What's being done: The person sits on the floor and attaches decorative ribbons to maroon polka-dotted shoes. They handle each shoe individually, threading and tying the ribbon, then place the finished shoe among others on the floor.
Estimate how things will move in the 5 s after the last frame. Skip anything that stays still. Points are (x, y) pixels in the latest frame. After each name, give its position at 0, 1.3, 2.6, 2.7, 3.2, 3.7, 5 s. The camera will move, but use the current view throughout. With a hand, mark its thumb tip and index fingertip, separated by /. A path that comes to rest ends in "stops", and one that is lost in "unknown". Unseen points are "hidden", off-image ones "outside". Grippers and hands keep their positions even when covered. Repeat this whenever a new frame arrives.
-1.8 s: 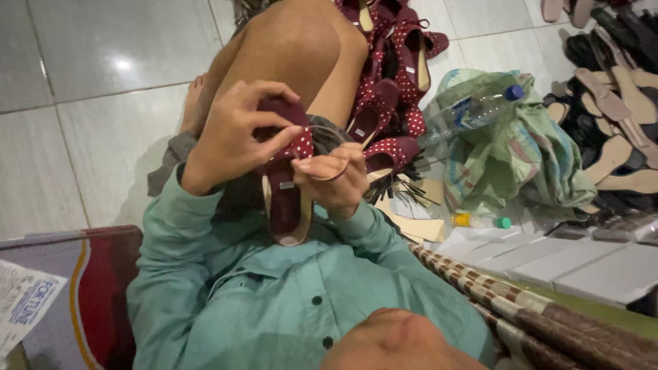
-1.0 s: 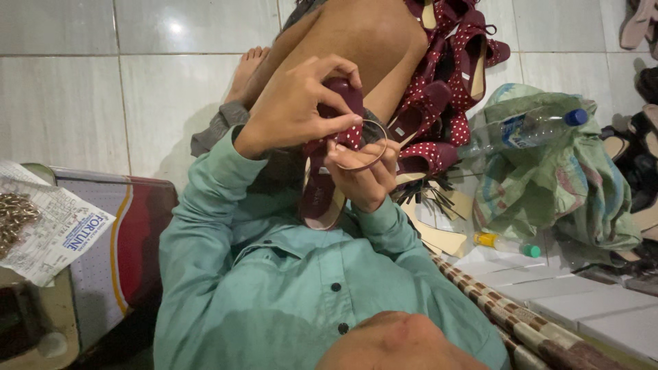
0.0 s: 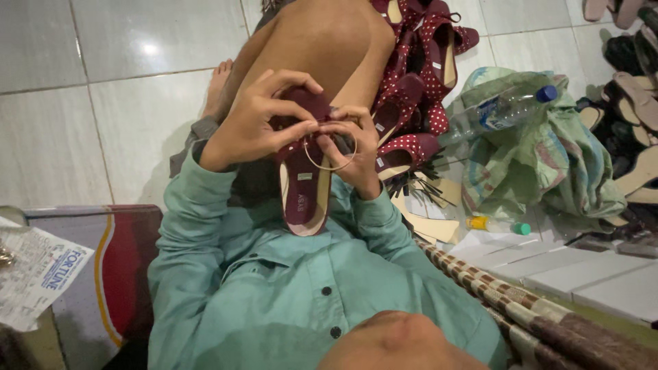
thin maroon ribbon: (341, 162) (318, 170) (348, 119) (344, 118) (321, 119) (325, 142) (322, 129)
left hand: (311, 130)/(311, 118) (312, 128)/(316, 117) (306, 113)/(309, 105) (308, 113)/(309, 105) (307, 114)/(307, 105) (305, 112)/(305, 102) (299, 124)/(297, 112)
right hand: (317, 135)/(323, 126) (317, 125)/(323, 111) (409, 130)/(384, 114) (360, 137)/(361, 122) (311, 124)/(319, 114) (326, 149)/(332, 145) (324, 135)/(324, 128)

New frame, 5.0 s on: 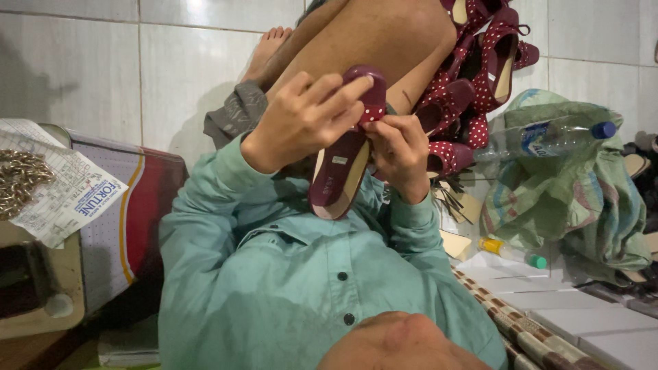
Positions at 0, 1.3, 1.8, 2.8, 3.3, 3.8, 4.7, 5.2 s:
thin maroon ribbon: (370, 123) (361, 119) (360, 119) (361, 120) (363, 123) (368, 123) (367, 129) (369, 140)
left hand: (350, 114)/(352, 101) (346, 122)/(348, 110) (351, 130)/(344, 120) (350, 113)/(343, 100) (334, 110)/(349, 98) (349, 114)/(354, 106) (354, 133)/(348, 118) (355, 136)/(352, 114)
right hand: (368, 129)/(372, 123) (362, 120)/(370, 115) (362, 125)/(364, 124) (363, 127)/(371, 125) (363, 129)/(371, 128) (363, 131)/(372, 130) (371, 134)/(385, 131) (380, 183)/(372, 154)

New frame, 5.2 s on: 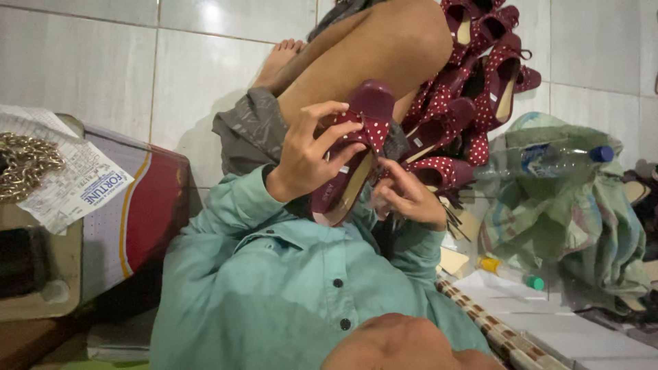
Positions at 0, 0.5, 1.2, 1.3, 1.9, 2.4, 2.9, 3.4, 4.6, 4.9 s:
maroon polka-dot shoe: (354, 153) (352, 154) (354, 154) (352, 155) (358, 154) (377, 146) (375, 146) (367, 152) (361, 151) (361, 151)
thin maroon ribbon: (373, 151) (391, 126) (392, 135) (391, 135) (380, 136) (399, 126) (438, 97) (430, 118) (425, 106) (424, 105)
left hand: (361, 145)/(358, 124) (355, 142)/(358, 123) (362, 143)/(360, 125) (363, 134)/(355, 121) (358, 123)/(372, 110) (384, 128)/(387, 115) (382, 127)/(386, 116) (376, 130)/(374, 120) (365, 125)/(373, 112) (367, 123)/(372, 100)
right hand: (384, 192)/(376, 164) (430, 133)/(426, 113) (405, 141)/(412, 138) (408, 143)/(415, 138) (364, 145)/(377, 135) (384, 136)/(394, 131) (382, 134)/(391, 129) (377, 136)/(385, 130) (378, 135)/(381, 134) (377, 134)/(381, 133)

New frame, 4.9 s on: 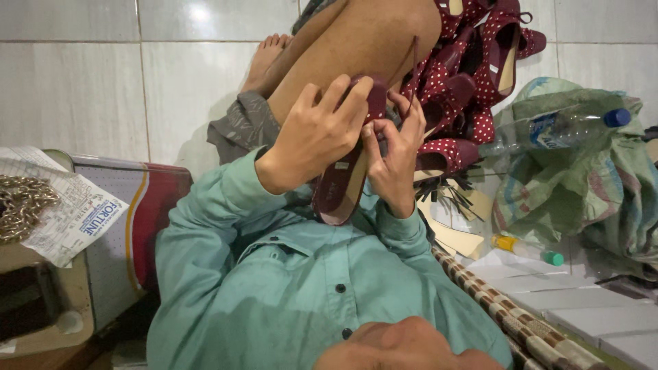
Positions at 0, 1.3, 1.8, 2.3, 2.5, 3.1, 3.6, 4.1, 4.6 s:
maroon polka-dot shoe: (349, 150) (349, 145) (351, 144) (352, 146) (354, 146) (352, 144) (354, 145) (353, 148) (376, 135)
thin maroon ribbon: (412, 95) (379, 120) (369, 115) (369, 121) (369, 123) (367, 124) (371, 116) (371, 116) (383, 115)
left hand: (351, 120)/(354, 96) (347, 123)/(342, 114) (362, 115)/(353, 98) (364, 114)/(348, 101) (361, 113)/(353, 101) (355, 109)/(356, 97) (360, 108)/(360, 100) (358, 110)/(357, 98) (380, 115)/(378, 108)
right hand: (365, 129)/(369, 128) (437, 122)/(444, 106) (396, 119)/(411, 113) (368, 131)/(376, 125) (369, 132)/(376, 130) (370, 131)/(377, 129) (361, 131)/(378, 120) (368, 132)/(372, 123) (380, 123)/(389, 115)

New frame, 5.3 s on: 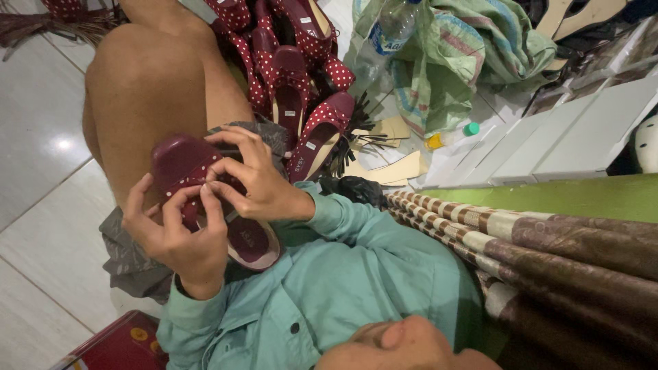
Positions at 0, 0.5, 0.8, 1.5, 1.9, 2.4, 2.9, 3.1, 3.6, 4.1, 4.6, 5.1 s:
maroon polka-dot shoe: (216, 201) (209, 219) (201, 237) (202, 238) (205, 236) (207, 229) (202, 232) (201, 233) (200, 235) (188, 242) stops
thin maroon ribbon: (208, 181) (196, 193) (186, 210) (194, 205) (190, 207) (186, 210) (181, 213) (180, 212) (183, 212) (220, 182) (219, 180) (210, 182)
left hand: (205, 189)/(197, 192) (191, 201)/(180, 203) (163, 228)/(152, 215) (175, 223)/(155, 212) (173, 216)/(151, 206) (178, 213)/(152, 206) (170, 222)/(155, 225) (169, 226)/(154, 229) (166, 231)/(149, 233) (165, 233)/(149, 240) stops
right hand: (213, 188)/(213, 178) (203, 194)/(203, 185) (200, 207)/(200, 203) (207, 211)/(207, 202) (204, 212)/(204, 205) (202, 208)/(207, 200) (208, 210)/(193, 204) (210, 211)/(194, 205) (210, 206)/(205, 200) (260, 140)/(266, 137) (231, 162)/(221, 170) (240, 149)/(235, 139)

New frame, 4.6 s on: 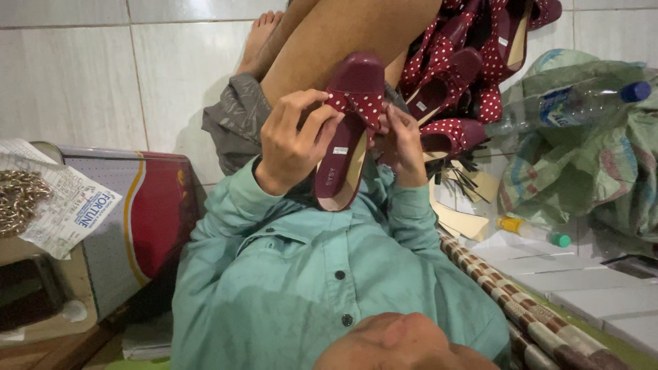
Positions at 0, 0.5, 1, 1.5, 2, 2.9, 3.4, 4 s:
thin maroon ribbon: (367, 111) (371, 106) (365, 109) (361, 108) (360, 106) (356, 102) (335, 105) (344, 124)
left hand: (338, 114)/(331, 109) (336, 114)/(329, 107) (336, 116)/(336, 105) (337, 121)/(335, 109) (338, 129)/(338, 101) (334, 116)/(342, 99) (301, 105)/(298, 105) (308, 155)/(336, 144)
right hand: (392, 106)/(374, 105) (419, 102)/(425, 92) (389, 119)/(388, 112) (389, 120)/(385, 110) (381, 118)/(378, 107) (366, 111)/(375, 104) (357, 117)/(371, 99) (359, 113)/(371, 100)

